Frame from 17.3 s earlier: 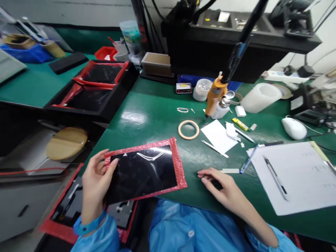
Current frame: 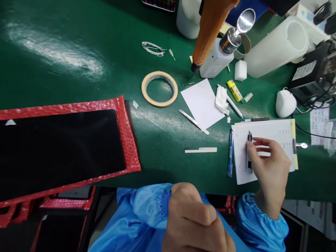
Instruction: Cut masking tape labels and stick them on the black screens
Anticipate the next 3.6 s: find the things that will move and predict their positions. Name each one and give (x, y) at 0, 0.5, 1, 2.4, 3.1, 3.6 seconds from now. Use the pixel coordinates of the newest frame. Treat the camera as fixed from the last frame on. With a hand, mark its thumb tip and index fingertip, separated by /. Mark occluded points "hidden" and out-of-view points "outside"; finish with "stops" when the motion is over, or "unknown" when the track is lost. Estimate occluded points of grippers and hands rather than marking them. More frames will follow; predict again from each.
metal tweezers: (194, 122) (194, 122) (193, 121) (212, 142) stops
black and silver pen: (250, 152) (254, 152) (260, 152) hidden hidden hidden
right hand: (249, 140)/(253, 143) (222, 139)/(221, 136) (200, 124)/(200, 126) (214, 142)/(214, 142) (209, 142)/(210, 142) (208, 144)/(211, 143)

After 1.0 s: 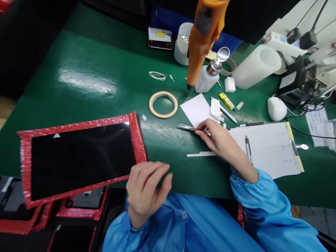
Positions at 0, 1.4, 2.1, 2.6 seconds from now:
metal tweezers: (192, 129) (210, 146) stops
left hand: (163, 174)/(169, 173) (145, 159)/(155, 150) stops
right hand: (196, 130)/(197, 132) (209, 145)/(211, 145) (205, 145)/(207, 146) (205, 147)/(209, 146)

